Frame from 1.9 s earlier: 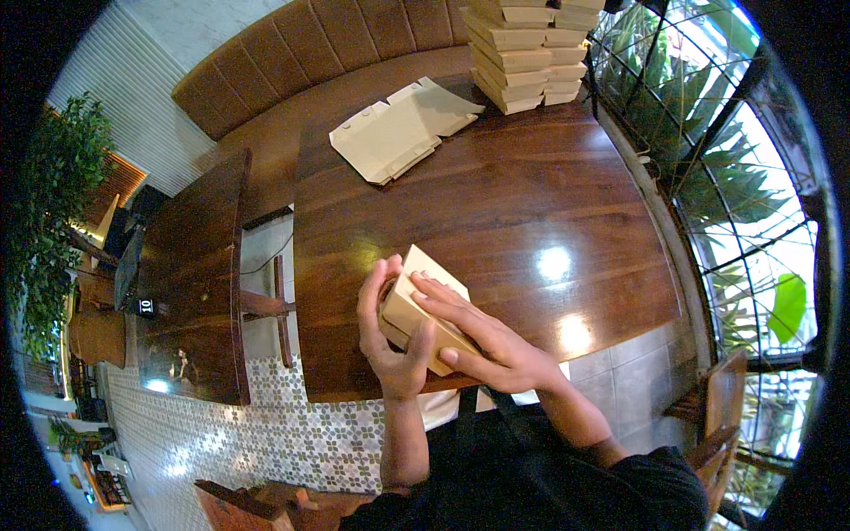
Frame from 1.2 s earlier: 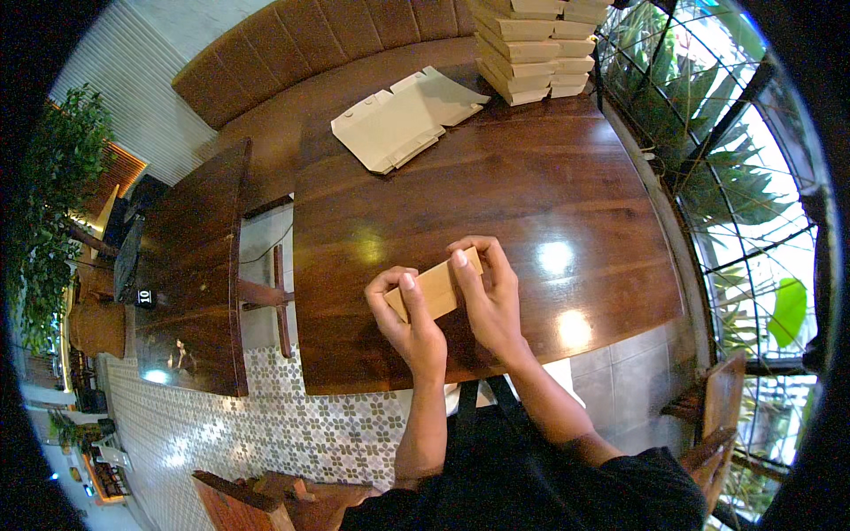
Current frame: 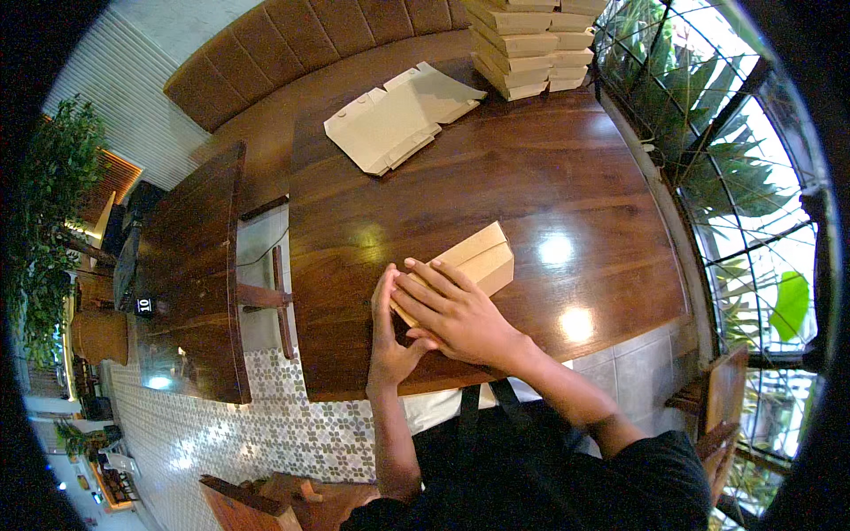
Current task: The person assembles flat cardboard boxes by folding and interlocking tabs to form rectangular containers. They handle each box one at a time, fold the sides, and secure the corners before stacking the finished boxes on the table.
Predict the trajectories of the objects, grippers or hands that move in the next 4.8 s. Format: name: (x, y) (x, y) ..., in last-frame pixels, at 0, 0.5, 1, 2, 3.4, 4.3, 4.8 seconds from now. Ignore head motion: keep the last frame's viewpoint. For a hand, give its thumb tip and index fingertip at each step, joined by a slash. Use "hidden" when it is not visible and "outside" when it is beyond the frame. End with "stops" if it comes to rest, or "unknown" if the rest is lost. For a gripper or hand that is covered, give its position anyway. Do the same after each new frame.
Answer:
folded brown cardboard box: (452, 275) (458, 280) (453, 285) (450, 291) outside outside hidden
left hand: (435, 340)/(378, 274) (442, 318)/(411, 289) (442, 332)/(403, 294) (444, 317)/(413, 292) (473, 230)/(480, 227) (470, 229)/(478, 228) (434, 163)/(420, 140)
right hand: (414, 336)/(393, 287) (488, 297)/(468, 253) (489, 296)/(499, 227) (488, 311)/(473, 288) outside (459, 157)/(455, 148) (454, 165)/(449, 161)

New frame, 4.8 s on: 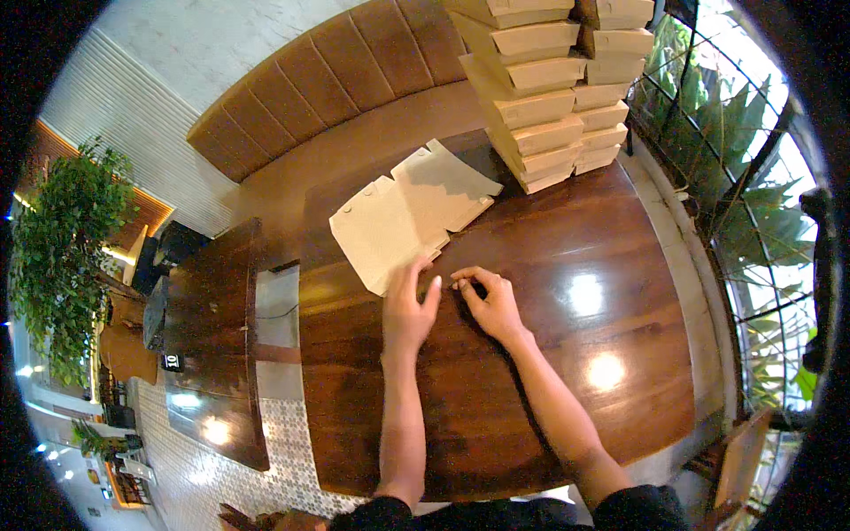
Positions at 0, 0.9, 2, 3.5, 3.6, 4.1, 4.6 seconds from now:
left hand: (439, 282)/(425, 257) (403, 251)/(401, 252) (399, 256)/(401, 248) (410, 273)/(410, 250) (411, 274)/(411, 250) (400, 257)/(406, 246) (411, 271)/(408, 249)

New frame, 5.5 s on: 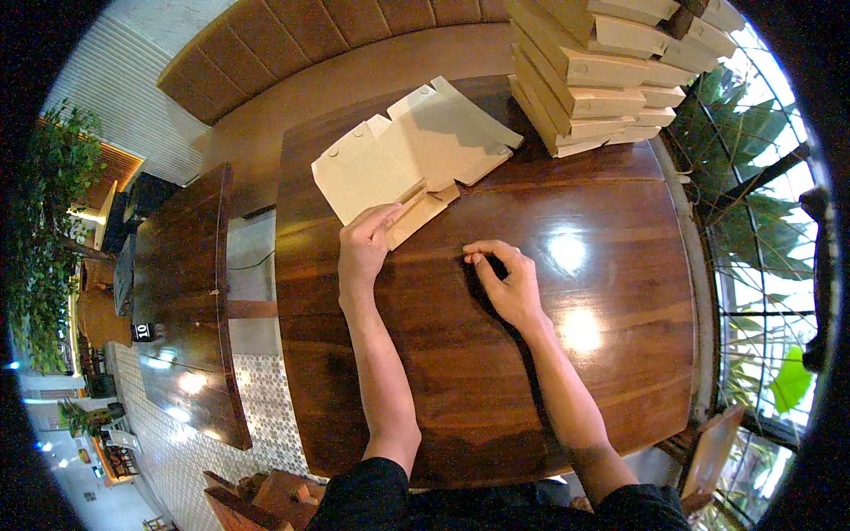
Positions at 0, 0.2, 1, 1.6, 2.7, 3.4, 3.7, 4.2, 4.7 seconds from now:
flat cardboard box blank: (409, 155) (409, 155) (409, 153) (408, 167) (383, 145) (432, 250) (486, 424) (478, 407) (478, 398)
left hand: (391, 216)/(398, 205) (400, 222)/(403, 207) (401, 216)/(397, 209) (416, 225)/(414, 214) (359, 203)/(363, 184) (410, 373)/(419, 364) (513, 480)/(527, 440) (451, 368)/(433, 330) (451, 355)/(412, 324)
right hand: (475, 256)/(469, 248) (475, 257)/(469, 249) (474, 258)/(469, 249) (480, 255)/(473, 247) (436, 291)/(436, 250) (575, 229)/(535, 228) (523, 310)/(524, 277) (436, 387)/(433, 338) (486, 318)/(500, 273)

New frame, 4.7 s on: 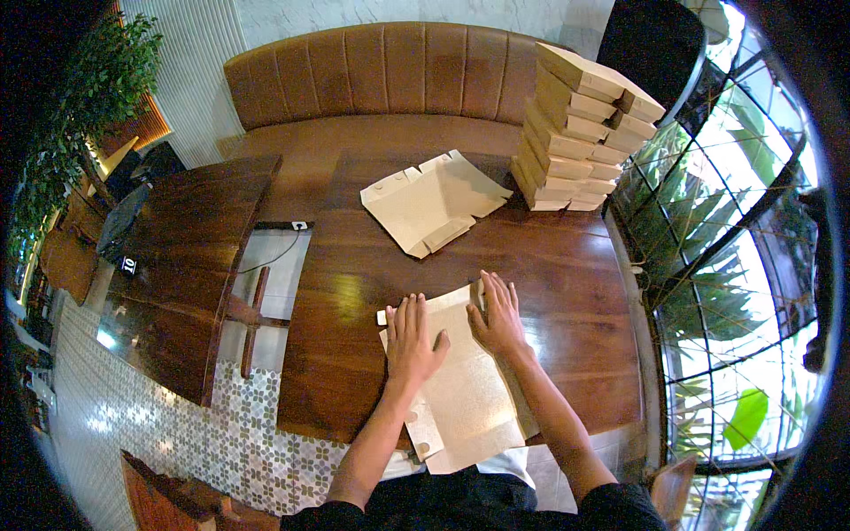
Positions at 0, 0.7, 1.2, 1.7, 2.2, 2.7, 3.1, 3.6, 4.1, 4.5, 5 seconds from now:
flat cardboard box blank: (458, 376) (464, 381) (464, 381) (459, 383) (463, 382) (460, 383) (458, 383) (457, 374) (490, 330) stops
left hand: (442, 332)/(419, 296) (427, 328)/(429, 311) (440, 341)/(436, 324) (439, 352)/(428, 327) (458, 337)/(441, 307) (453, 338)/(426, 307) (413, 350)/(388, 318) (428, 335)/(415, 305) (443, 386)/(426, 361) (446, 323)/(433, 291) (444, 346)/(434, 307)
right hand: (473, 305)/(489, 271) (487, 298)/(480, 290) (491, 310)/(479, 298) (443, 343)/(444, 310) (470, 326)/(489, 293) (478, 324)/(493, 291) (475, 323)/(494, 290) (447, 345)/(452, 308) (459, 344)/(450, 270) (459, 344)/(446, 299) (439, 345)/(442, 308)

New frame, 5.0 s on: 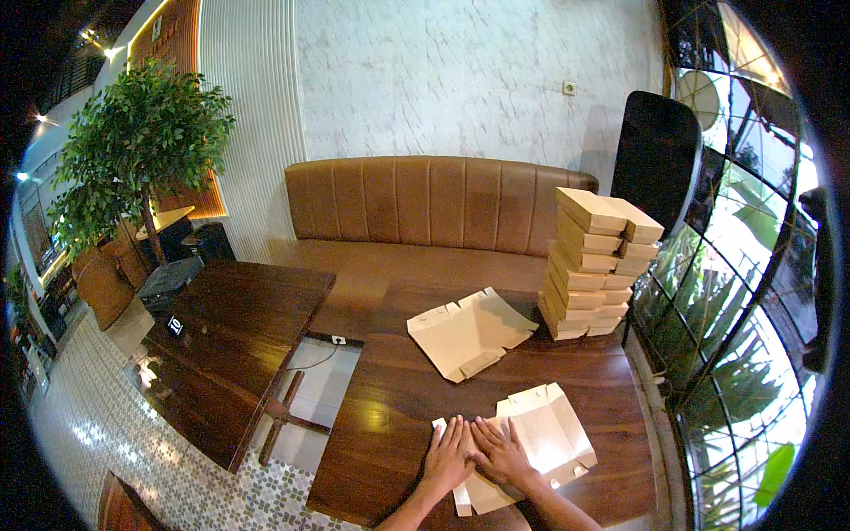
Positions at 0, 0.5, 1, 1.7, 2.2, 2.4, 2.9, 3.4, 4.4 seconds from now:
left hand: (470, 457)/(464, 423) (478, 454)/(466, 421) (474, 454)/(466, 423) (489, 442)/(482, 418) (485, 437)/(476, 414) (484, 412)/(479, 404) (498, 421)/(502, 395) (500, 421)/(506, 405) (506, 418)/(513, 409)
right hand: (467, 454)/(472, 424) (477, 444)/(486, 418) (475, 450)/(477, 425) (492, 435)/(504, 415) (496, 420)/(505, 397) (500, 417)/(509, 393) (502, 411)/(506, 394) (505, 433)/(506, 413) (511, 427)/(512, 417)

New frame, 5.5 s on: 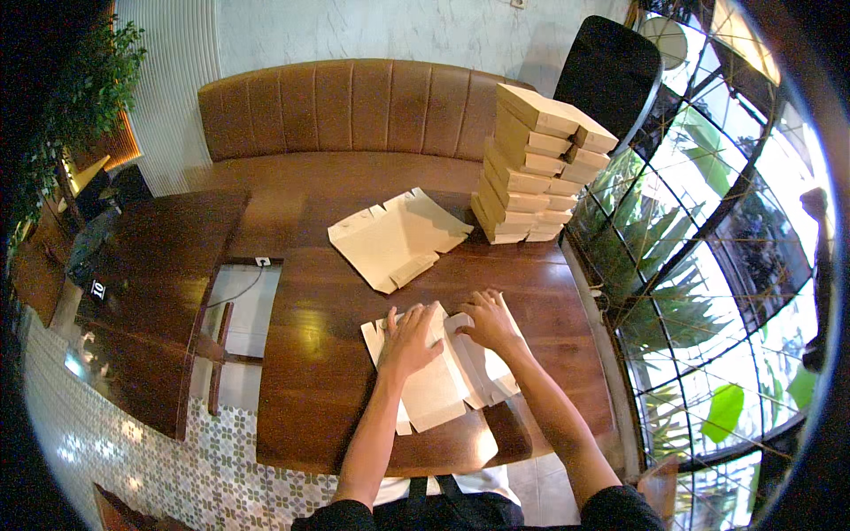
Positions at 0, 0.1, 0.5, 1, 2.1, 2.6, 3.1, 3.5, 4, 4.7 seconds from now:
flat cardboard box blank: (450, 362) (452, 362) (452, 367) (452, 366) (435, 355) (449, 373) (449, 376) (448, 373) (452, 373) (463, 381)
left hand: (438, 341)/(436, 304) (443, 342)/(445, 305) (454, 348)/(456, 322) (459, 352)/(477, 329) (437, 334)/(417, 308) (416, 314)/(408, 330) (437, 342)/(436, 324) (426, 333)/(401, 305) (402, 322)/(386, 297) (412, 343)/(420, 328)
right hand: (457, 338)/(455, 303) (457, 343)/(457, 318) (458, 350)/(480, 312) (502, 291)/(515, 279) (491, 314)/(511, 292) (462, 345)/(467, 320) (459, 304)/(463, 291) (442, 321)/(460, 296) (441, 330)/(447, 301) (463, 328)/(460, 306)

